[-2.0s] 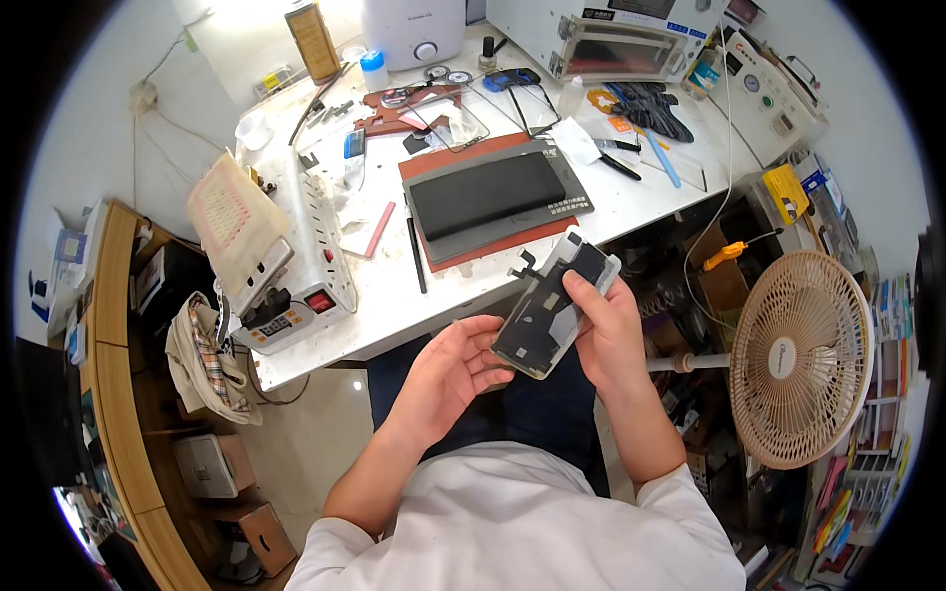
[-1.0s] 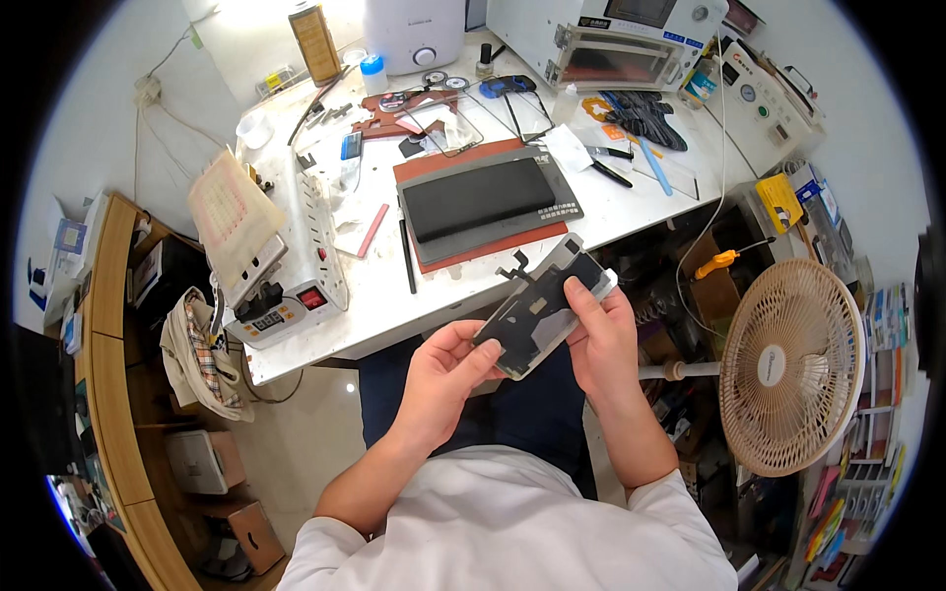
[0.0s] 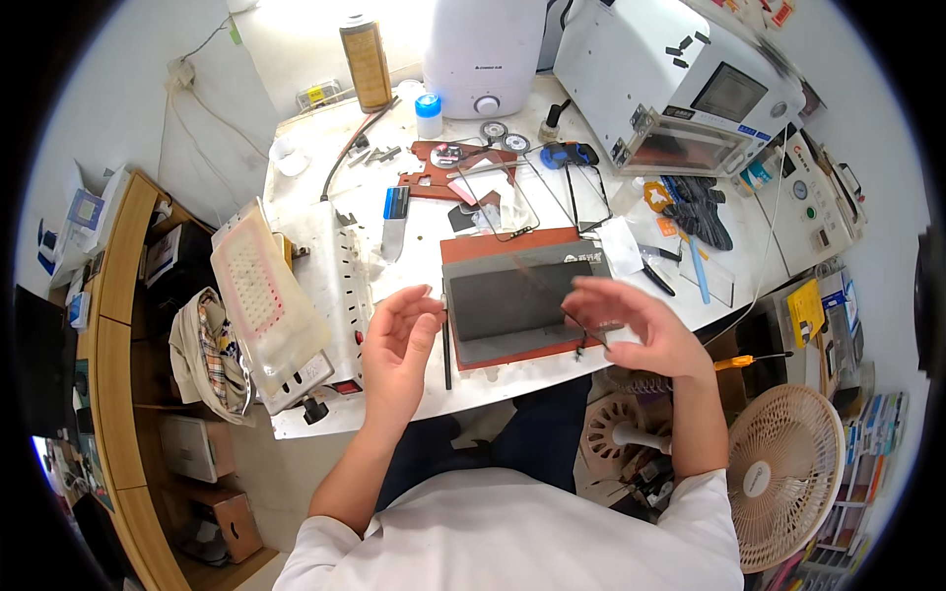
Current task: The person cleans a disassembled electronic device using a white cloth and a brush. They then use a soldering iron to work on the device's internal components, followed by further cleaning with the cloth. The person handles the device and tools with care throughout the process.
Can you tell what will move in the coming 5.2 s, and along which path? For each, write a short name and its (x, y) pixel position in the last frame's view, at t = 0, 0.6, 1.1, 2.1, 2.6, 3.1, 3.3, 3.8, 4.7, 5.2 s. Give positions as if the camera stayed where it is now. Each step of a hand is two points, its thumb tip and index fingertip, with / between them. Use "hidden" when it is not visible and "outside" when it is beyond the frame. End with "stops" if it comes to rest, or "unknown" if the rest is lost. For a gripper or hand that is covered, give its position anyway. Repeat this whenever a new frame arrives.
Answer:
phone screen assembly: (559, 303) (525, 297) stops
small white cleaning cloth: (513, 205) (513, 205) (513, 205) (513, 205) (513, 205) (513, 205) (512, 209) (522, 171) (458, 116) (431, 96)
thin black phone bezel frame: (495, 201) (495, 201) (495, 201) (495, 201) (495, 201) (495, 201) (487, 198) (471, 211) stops
left hand: (431, 320)/(424, 286) (443, 345)/(428, 307) (439, 351)/(434, 306) (431, 343)/(416, 296) (417, 393)/(425, 368) (429, 382)/(423, 358) (435, 382)/(432, 357) (443, 381)/(442, 357) (437, 289)/(464, 270) (458, 373)/(445, 341)
right hand: (605, 358)/(577, 285) (574, 322)/(540, 260) (576, 331)/(545, 269) (558, 330)/(554, 257) (652, 256)/(649, 248) (519, 200)/(538, 200) (510, 199)/(520, 203) (525, 181)/(542, 184) (469, 277)/(454, 264) (450, 100)/(441, 100)

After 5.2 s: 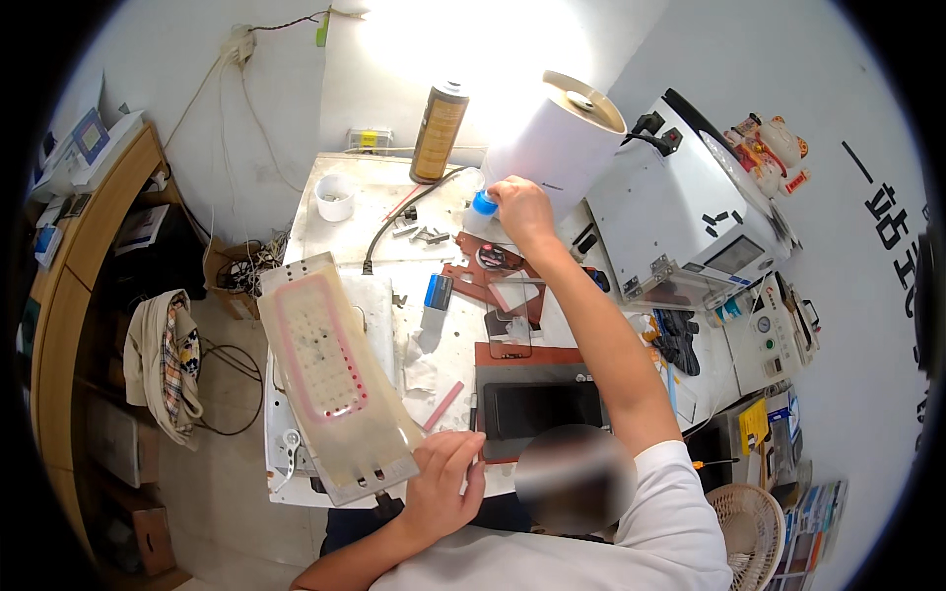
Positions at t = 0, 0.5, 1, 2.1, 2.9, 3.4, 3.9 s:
phone screen assembly: (541, 411) (541, 411) (541, 411) (521, 421) (523, 424) (524, 416) (516, 414)
small white cleaning cloth: (491, 192) (487, 194) (589, 371) (510, 397) (506, 407) (501, 389) (501, 418)
left hand: (475, 465)/(480, 438) (475, 469)/(478, 440) (464, 467)/(471, 439) (484, 474)/(502, 444) (497, 472)/(509, 443) (497, 473)/(509, 443) (477, 467)/(500, 450)
right hand: (498, 197)/(489, 194) (499, 203)/(485, 197) (599, 382)/(588, 367) (527, 423)/(516, 405) (521, 421)/(505, 403) (523, 410)/(510, 392) (522, 433)/(505, 418)

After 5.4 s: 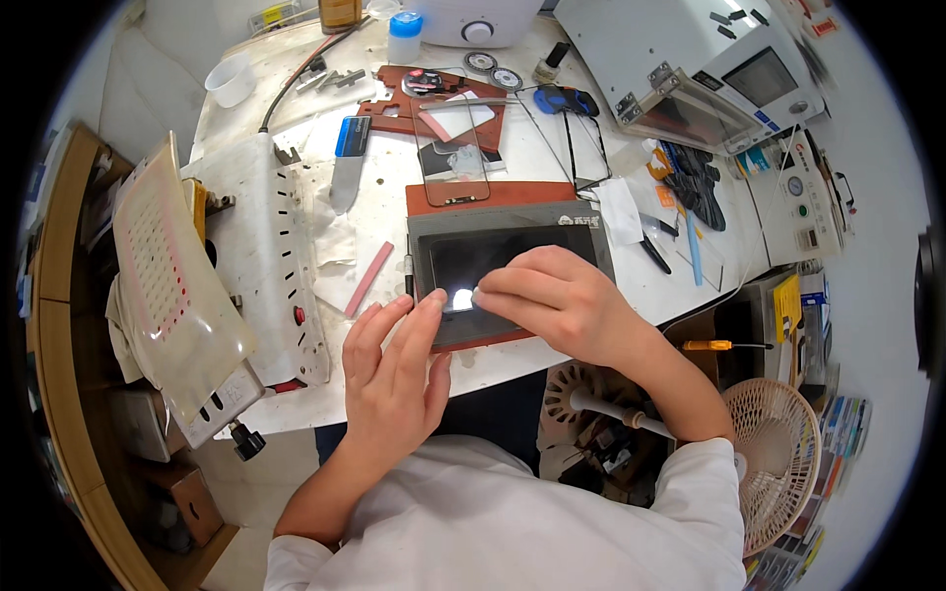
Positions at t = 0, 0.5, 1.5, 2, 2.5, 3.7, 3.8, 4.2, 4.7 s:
phone screen assembly: (491, 269) (508, 272) (510, 270) (510, 271) (507, 269) (504, 271) (504, 271) (505, 272) (534, 263)
small white cleaning cloth: (477, 297) (519, 285) (589, 228) (584, 216) (542, 277) (528, 283) (552, 269) (546, 269) (606, 276)
left hand: (430, 355)/(432, 302) (439, 358)/(440, 303) (437, 362)/(446, 309) (432, 362)/(444, 308) (431, 362)/(443, 307) (426, 357)/(433, 308) (426, 357)/(435, 308) (425, 356)/(425, 304) (481, 313)/(510, 216)
right hand: (524, 315)/(495, 299) (554, 307)/(532, 286) (599, 255)/(588, 231) (593, 247)/(581, 225) (572, 306)/(558, 278) (552, 311)/(536, 283) (564, 303)/(551, 274) (573, 296)/(554, 269) (621, 295)/(616, 272)

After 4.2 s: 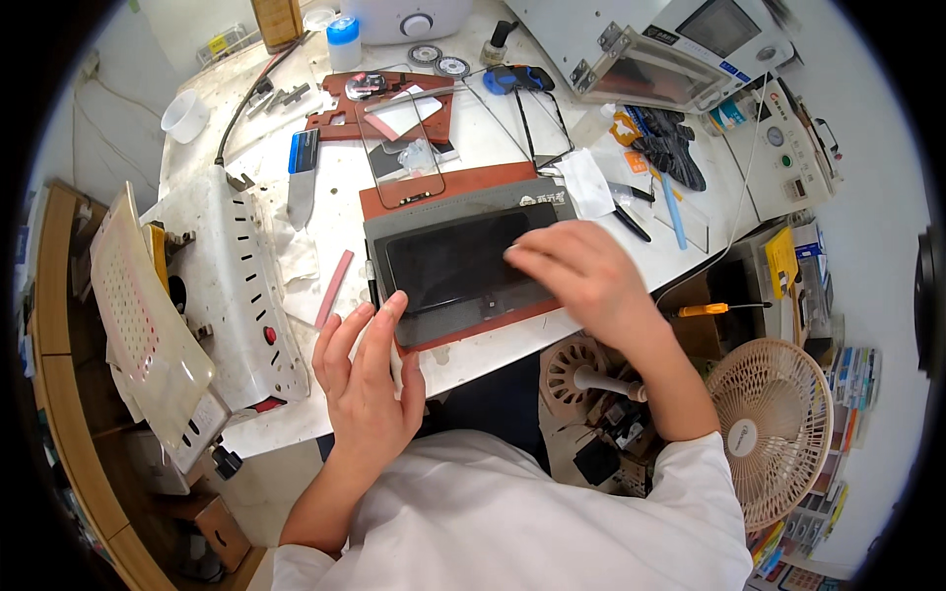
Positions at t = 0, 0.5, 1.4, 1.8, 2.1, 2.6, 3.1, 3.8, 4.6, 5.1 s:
phone screen assembly: (467, 263) (499, 250) (465, 256) (438, 264) (448, 267) (440, 259) (444, 261) (451, 273) (456, 285) (366, 285)
small white cleaning cloth: (511, 254) (576, 253) (572, 281) (566, 312) (536, 291) (502, 283) (508, 326) (504, 312) (506, 322) (528, 356)
left hand: (401, 358)/(387, 308) (452, 307)/(463, 205) (450, 314)/(449, 190) (431, 234)/(455, 219) (433, 261)/(453, 244) (428, 256)/(448, 237) (431, 262)/(450, 247) (439, 283)/(459, 256) (438, 295)/(465, 264) (347, 288)/(336, 212)
right hand: (544, 278)/(520, 253) (596, 271)/(586, 247) (585, 290)/(581, 273) (572, 325)/(593, 307) (535, 333)/(556, 301) (510, 322)/(526, 287) (519, 336)/(508, 335) (519, 338)/(517, 317) (521, 352)/(518, 348) (540, 356)/(546, 334)

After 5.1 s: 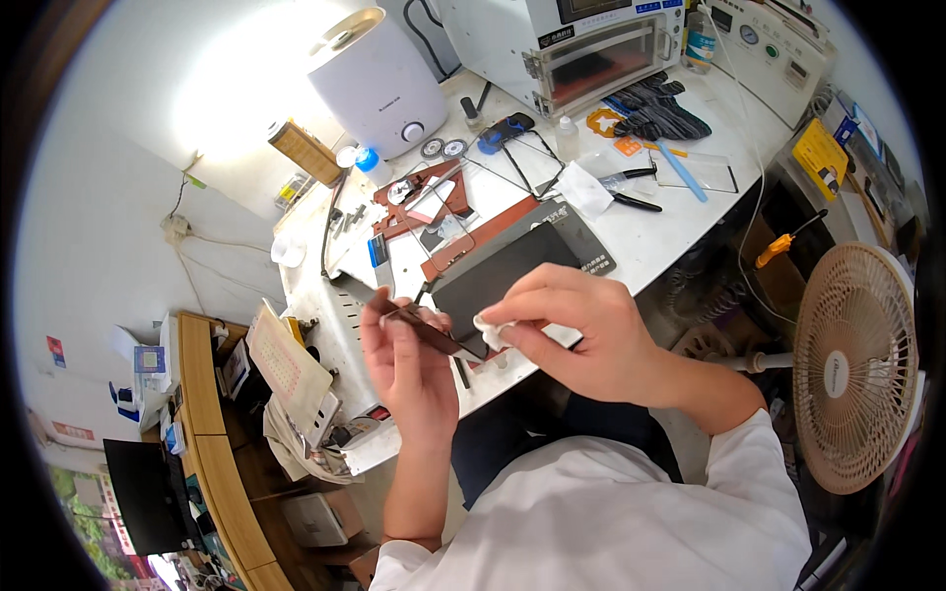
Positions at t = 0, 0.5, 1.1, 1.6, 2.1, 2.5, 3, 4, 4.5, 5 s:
phone screen assembly: (409, 319) (386, 337) (390, 348) (395, 343) (470, 431) (482, 433) (484, 434) (469, 434) (456, 439) (285, 426)
small white cleaning cloth: (492, 332) (471, 351) (473, 346) (472, 354) (492, 350) (510, 351) (515, 347) (521, 349) (548, 308) (501, 235)
left hand: (394, 322)/(383, 284) (387, 349)/(357, 321) (406, 357)/(355, 331) (408, 354)/(353, 328) (475, 415)/(455, 416) (496, 412)/(488, 413) (499, 417)/(489, 414) (488, 413)/(479, 409) (475, 419)/(465, 414) (289, 419)/(267, 397)
right hand: (510, 333)/(493, 315) (481, 357)/(488, 341) (481, 342)/(488, 332) (480, 353)/(484, 342) (494, 359)/(492, 353) (507, 363)/(503, 358) (508, 359)/(505, 356) (512, 364)/(507, 354) (535, 325)/(535, 312) (528, 283)/(510, 247)

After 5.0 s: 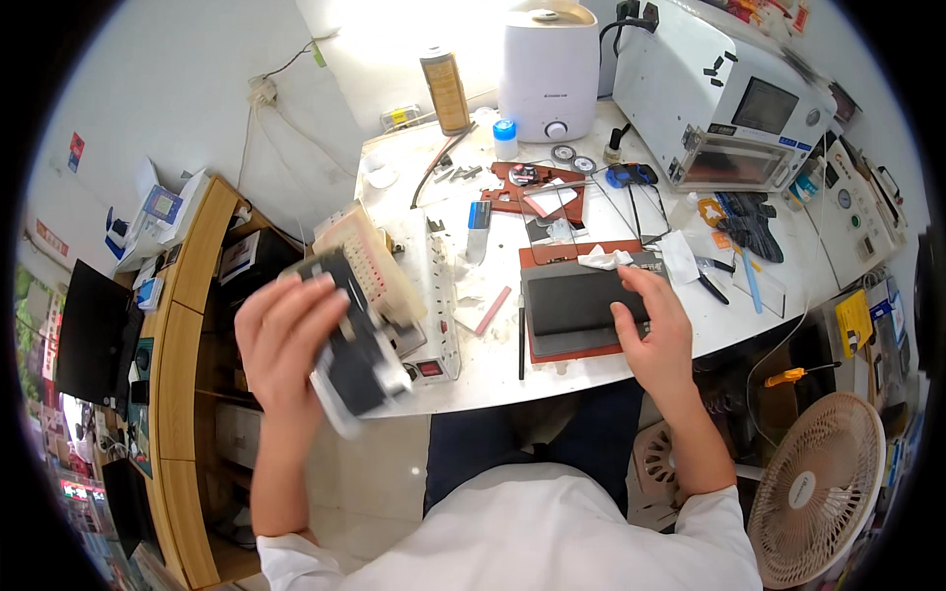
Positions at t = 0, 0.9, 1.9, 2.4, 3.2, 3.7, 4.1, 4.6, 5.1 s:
phone screen assembly: (347, 340) (354, 277) (350, 277) (350, 277) (350, 277) (350, 277) (350, 277) (350, 277) hidden
beige swivel plate of screen separator machine: (372, 273) (372, 273) (372, 273) (372, 273) (372, 273) (354, 295) (351, 294) (351, 294) hidden
left hand: (343, 334)/(339, 299) (316, 286)/(326, 252) (286, 321)/(288, 300) (337, 395)/(315, 383) (384, 385)/(356, 373) (340, 378)/(334, 364) (379, 450)/(389, 452) (486, 415)/(471, 383) (509, 365)/(494, 354)
right hand: (620, 311)/(624, 274) (615, 306)/(614, 280) (653, 310)/(651, 296) (647, 355)/(640, 349) (434, 397)/(442, 380) (385, 399)/(397, 399) (524, 441)/(516, 435) (678, 516)/(684, 502) unknown

